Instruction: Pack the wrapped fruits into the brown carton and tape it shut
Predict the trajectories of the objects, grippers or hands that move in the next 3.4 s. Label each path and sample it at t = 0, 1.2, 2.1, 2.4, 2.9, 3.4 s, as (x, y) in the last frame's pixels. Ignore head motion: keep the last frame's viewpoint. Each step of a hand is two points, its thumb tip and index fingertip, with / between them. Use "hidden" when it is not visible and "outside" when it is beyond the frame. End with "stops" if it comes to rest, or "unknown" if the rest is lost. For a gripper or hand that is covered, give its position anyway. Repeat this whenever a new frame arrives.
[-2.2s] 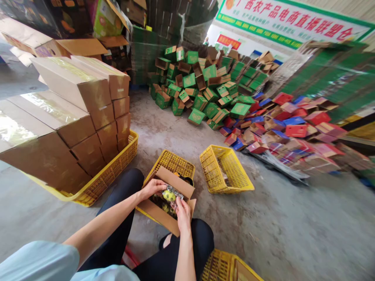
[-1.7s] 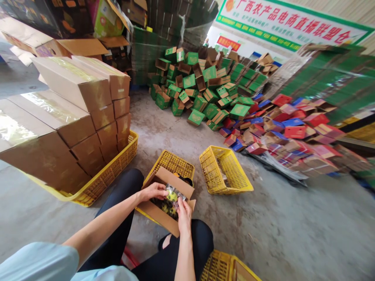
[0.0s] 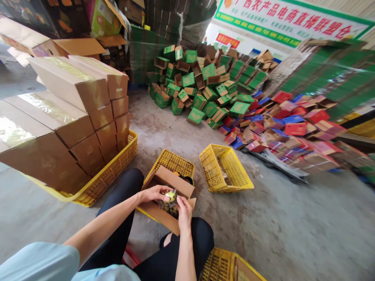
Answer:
left hand: (169, 201)/(174, 194) (169, 192)/(169, 192) (170, 197)/(173, 192) (169, 190)/(169, 193) (168, 188)/(168, 187) (167, 184)/(166, 187)

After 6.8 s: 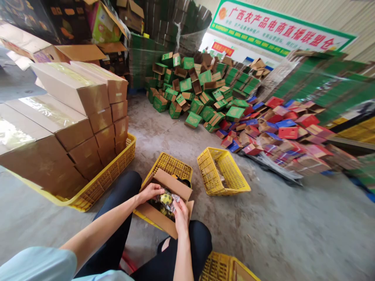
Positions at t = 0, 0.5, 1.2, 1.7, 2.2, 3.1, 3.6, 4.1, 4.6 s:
left hand: (166, 191)/(161, 194) (166, 188)/(162, 194) (166, 191)/(163, 194) (167, 191)/(162, 194) (166, 197)/(167, 197) (166, 198)/(166, 198) (166, 196)/(168, 193) (164, 186)/(166, 197) (165, 199)/(166, 195)

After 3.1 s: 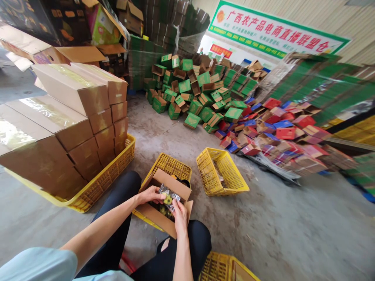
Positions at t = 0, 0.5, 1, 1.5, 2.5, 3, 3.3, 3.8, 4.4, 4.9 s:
left hand: (166, 198)/(166, 198) (166, 196)/(168, 193) (163, 186)/(166, 197) (165, 199)/(166, 195) (166, 192)/(162, 195) (165, 196)/(165, 194) (165, 200)/(168, 200) stops

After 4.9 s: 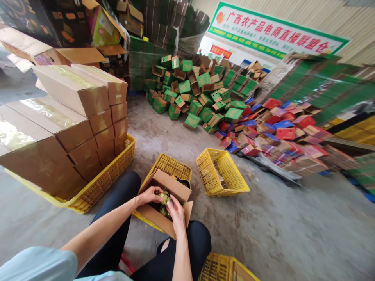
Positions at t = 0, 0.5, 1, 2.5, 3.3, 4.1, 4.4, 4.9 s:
left hand: (165, 200)/(163, 194) (163, 202)/(166, 195) (164, 198)/(165, 185) (165, 198)/(167, 195) stops

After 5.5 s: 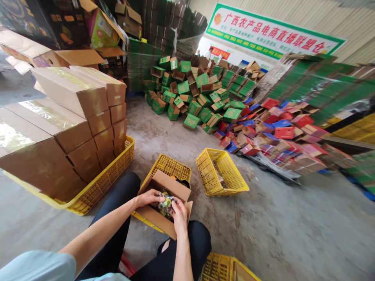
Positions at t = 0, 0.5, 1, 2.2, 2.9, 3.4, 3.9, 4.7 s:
left hand: (165, 199)/(165, 202) (165, 198)/(166, 199) (165, 196)/(165, 199) (165, 191)/(164, 198) (163, 198)/(164, 192) (165, 198)/(166, 199) (164, 195)/(162, 200) (164, 191)/(163, 197)

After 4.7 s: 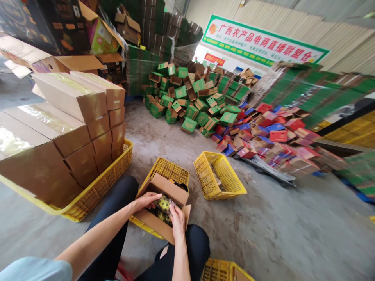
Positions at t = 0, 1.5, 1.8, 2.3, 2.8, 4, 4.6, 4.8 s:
left hand: (162, 195)/(161, 201) (162, 196)/(161, 201) (159, 189)/(162, 197) (162, 203)/(163, 201) (162, 201)/(162, 202) (162, 197)/(160, 202) stops

